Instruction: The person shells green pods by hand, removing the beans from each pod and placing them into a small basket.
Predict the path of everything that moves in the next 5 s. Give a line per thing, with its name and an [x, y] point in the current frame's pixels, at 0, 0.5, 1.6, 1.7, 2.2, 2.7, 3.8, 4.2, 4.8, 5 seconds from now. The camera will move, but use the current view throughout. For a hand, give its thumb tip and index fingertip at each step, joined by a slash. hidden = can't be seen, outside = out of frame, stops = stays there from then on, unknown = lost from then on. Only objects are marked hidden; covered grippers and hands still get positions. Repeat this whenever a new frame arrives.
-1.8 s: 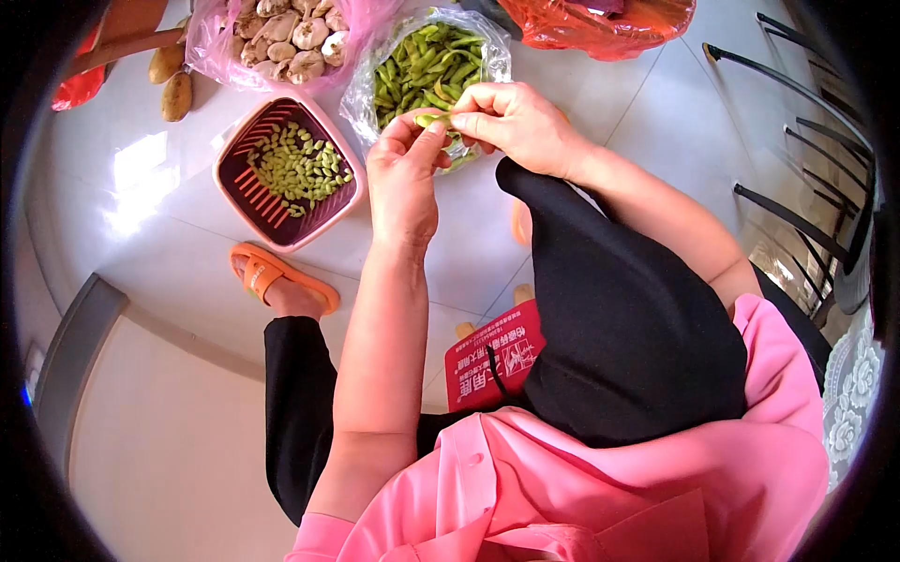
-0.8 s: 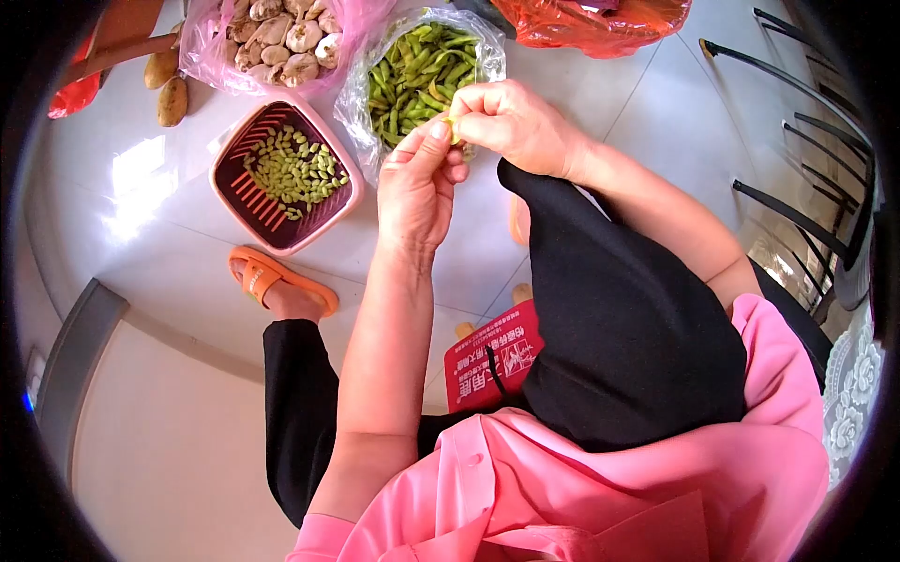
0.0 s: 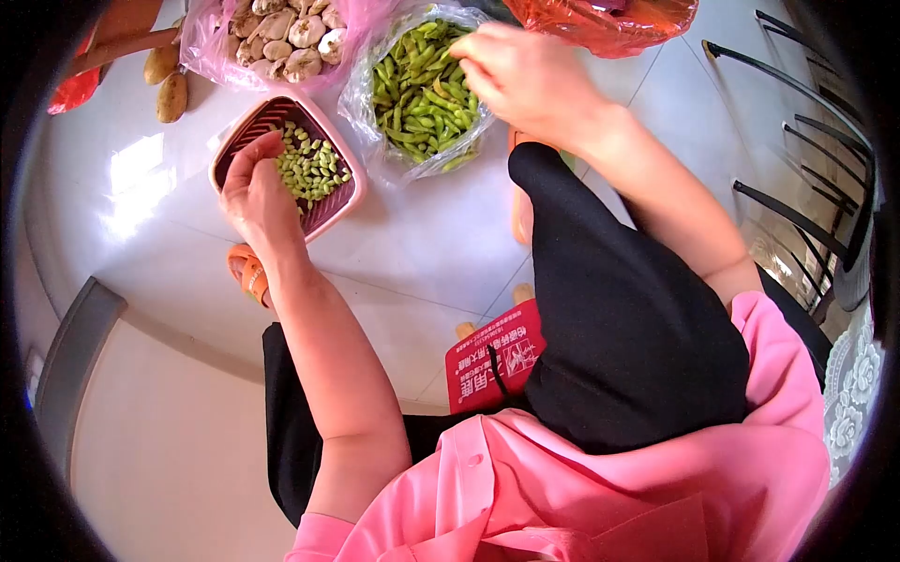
green bean pod: hidden [453, 63] [445, 101] [446, 106] [450, 106] [447, 108] [446, 135] [469, 117] [650, 27] hidden
left hand: [263, 162]/[274, 136] [396, 116]/[405, 96] [459, 129]/[433, 105] [462, 131]/[436, 108] [455, 129]/[441, 117] [435, 120]/[445, 115] [418, 130]/[447, 105] [449, 134]/[449, 102] [297, 108]/[331, 89] [228, 138]/[251, 131]
right hand: [473, 65]/[471, 58] [465, 80]/[481, 74] [454, 101]/[454, 108] [457, 112]/[459, 116] [457, 116]/[464, 118] [457, 114]/[467, 116] [458, 137]/[467, 118] [470, 123]/[465, 117] [580, 23]/outside outside

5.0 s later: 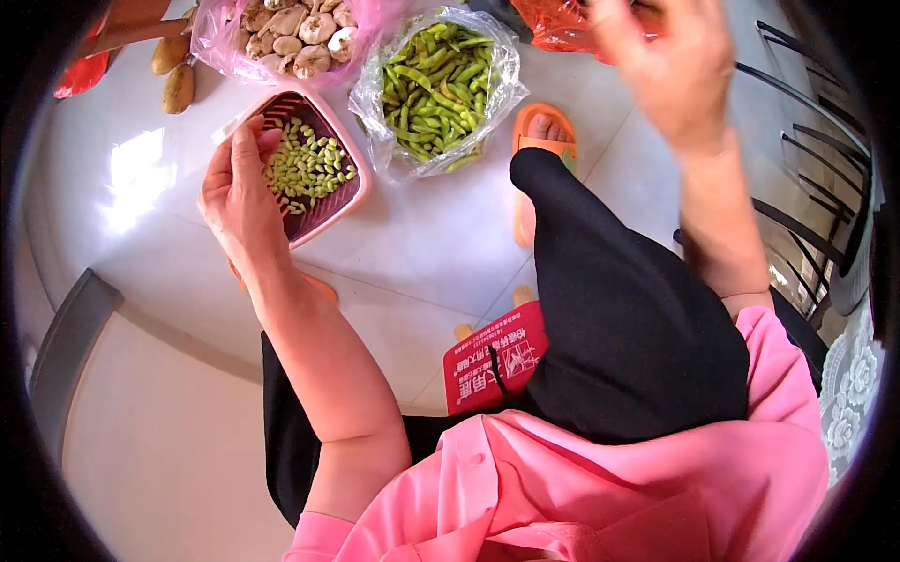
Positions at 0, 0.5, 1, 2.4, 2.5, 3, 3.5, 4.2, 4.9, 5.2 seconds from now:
green bean pod: hidden hidden [449, 96] [469, 116] [471, 117] [467, 147] [474, 146] [479, 108] [487, 119] [479, 117]
left hand: [240, 127]/[263, 121] [363, 98]/[364, 88] [451, 122]/[436, 95] [460, 124]/[471, 105] [466, 125]/[473, 107] [459, 115]/[458, 126] [466, 133]/[471, 133] [469, 140]/[458, 124] [481, 135]/[488, 143] [473, 130]/[478, 150]
right hand: outside/[614, 9] [467, 105]/[474, 94] [470, 106]/[462, 100] [482, 107]/[484, 115] [486, 104]/[487, 112] [467, 136]/[479, 137] [484, 131]/[490, 138] [486, 122]/[488, 130] [495, 135]/[500, 147] [489, 139]/[499, 146]

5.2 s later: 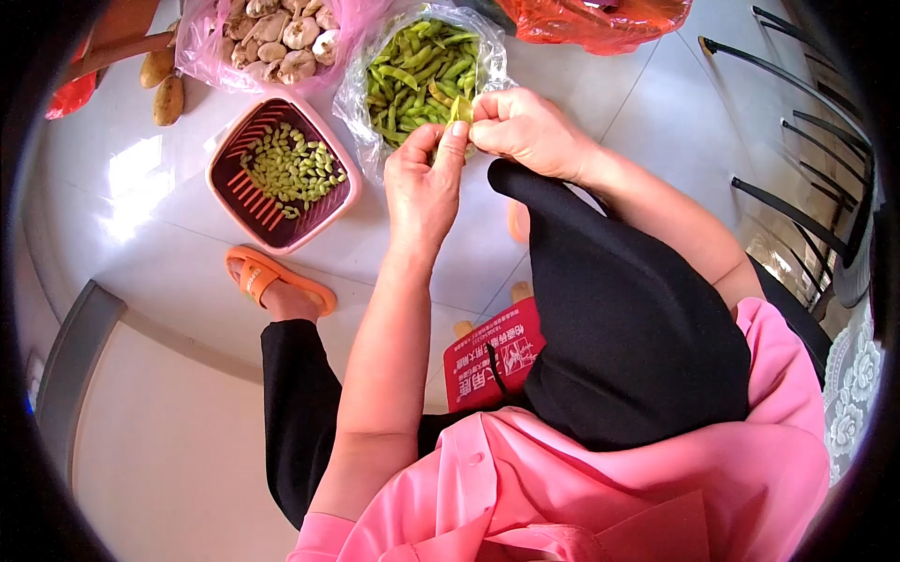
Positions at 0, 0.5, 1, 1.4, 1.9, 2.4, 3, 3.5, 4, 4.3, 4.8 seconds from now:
green bean pod: hidden hidden hidden hidden [418, 100] [442, 114] [448, 129] [426, 116] [437, 120] [435, 120] [451, 114]
left hand: [456, 128]/[463, 148] [446, 141]/[462, 126] [261, 167]/[287, 159] [370, 133]/[392, 120] [433, 115]/[424, 96] [453, 136]/[441, 130] [440, 131]/[456, 119] [423, 124]/[426, 111] [428, 122]/[440, 98] [419, 121]/[444, 91] [436, 123]/[450, 110]
right hand: [473, 137]/[484, 143] [474, 122]/[482, 116] [525, 35]/[518, 20] [463, 93]/[469, 86] [446, 102]/[449, 105] [457, 120]/[466, 127] [459, 115]/[462, 124] [446, 137]/[447, 133] [445, 147]/[452, 136] [444, 137]/[444, 131] [462, 129]/[471, 119]

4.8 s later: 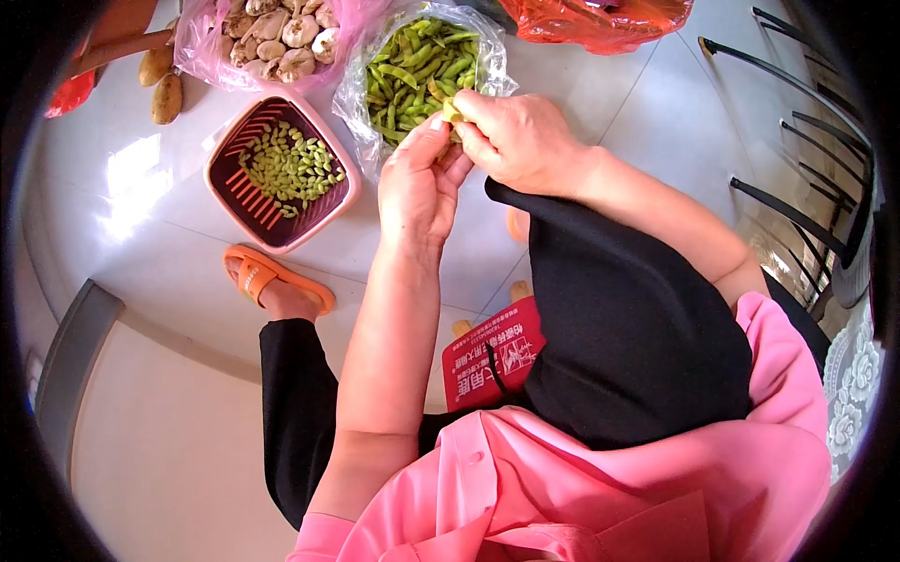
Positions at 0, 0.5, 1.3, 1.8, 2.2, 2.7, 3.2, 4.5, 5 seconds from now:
green bean pod: [451, 112] [475, 121] hidden hidden hidden hidden hidden hidden hidden
left hand: [436, 122]/[451, 109] [443, 133]/[459, 129] [248, 145]/[269, 137] [438, 137]/[432, 107] [437, 122]/[421, 104] [453, 142]/[430, 128] [454, 141]/[438, 137] [439, 123]/[448, 115] [451, 121]/[446, 113]
right hand: [463, 128]/[472, 118] [488, 119]/[482, 131] [463, 95]/[450, 86] [452, 114]/[457, 108] [444, 105]/[441, 111] [457, 132]/[464, 135] [460, 129]/[468, 135] [464, 115]/[472, 123] [458, 117]/[466, 110]

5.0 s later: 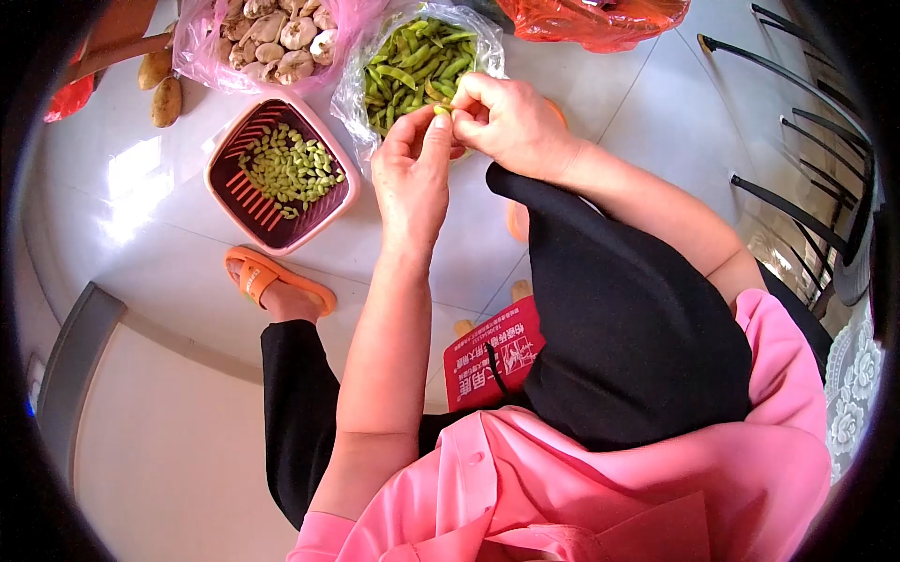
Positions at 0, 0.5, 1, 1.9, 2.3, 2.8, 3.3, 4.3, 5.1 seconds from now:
green bean pod: [443, 111] [451, 119] [459, 128] [463, 137] [463, 125] [458, 121] [461, 122] [452, 134] [468, 132]
left hand: [449, 122]/[445, 113] [442, 121]/[450, 116] [450, 129]/[457, 115] [445, 117]/[459, 108] [443, 122]/[454, 119] [431, 122]/[455, 118] [459, 132]/[462, 101] [432, 119]/[450, 125] [438, 120]/[457, 129]
right hand: [456, 118]/[465, 110] [448, 133]/[462, 130] [470, 120]/[480, 131] [463, 129]/[476, 133] [457, 143]/[459, 143] [459, 128]/[463, 147] [469, 111]/[480, 129] [464, 125]/[474, 144] [468, 137]/[475, 127]

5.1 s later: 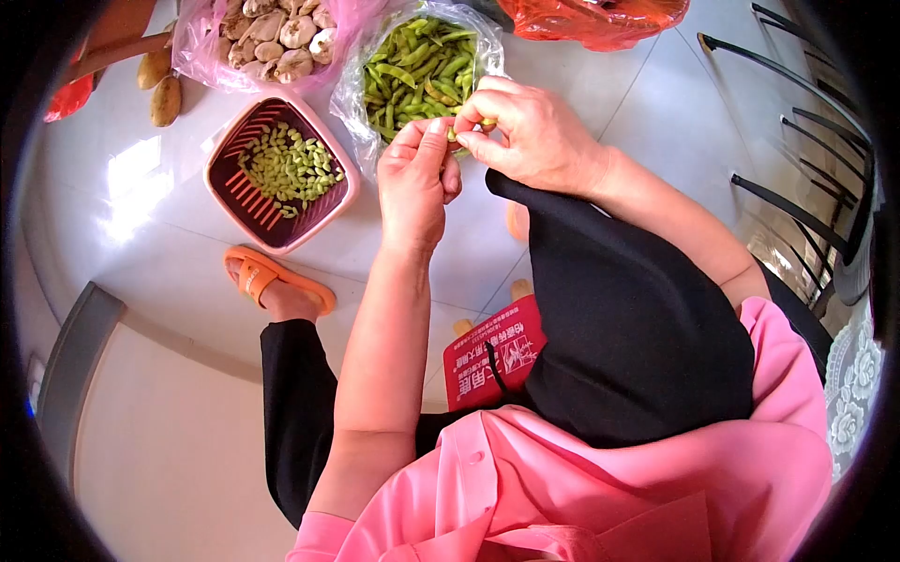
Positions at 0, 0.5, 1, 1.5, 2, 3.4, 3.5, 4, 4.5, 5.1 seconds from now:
green bean pod: [467, 131] [473, 128] [490, 125] hidden hidden hidden hidden hidden hidden hidden
green bean pod: hidden hidden hidden hidden hidden [446, 122] [448, 124] [449, 117] [457, 109] [474, 114]
left hand: [437, 119]/[457, 128] [446, 120]/[466, 137] [467, 136]/[479, 139] [256, 177]/[276, 168] [363, 119]/[385, 107] [446, 137]/[435, 117] [453, 139]/[441, 119] [424, 122]/[440, 105] [423, 121]/[435, 108] [443, 125]/[439, 116]
right hand: [467, 136]/[474, 125] [471, 131]/[481, 123] [488, 132]/[490, 138] outside [459, 65]/[457, 59] [450, 118]/[454, 124] [452, 122]/[455, 128] [469, 96]/[465, 105] [480, 68]/[468, 78] [459, 141]/[461, 138]

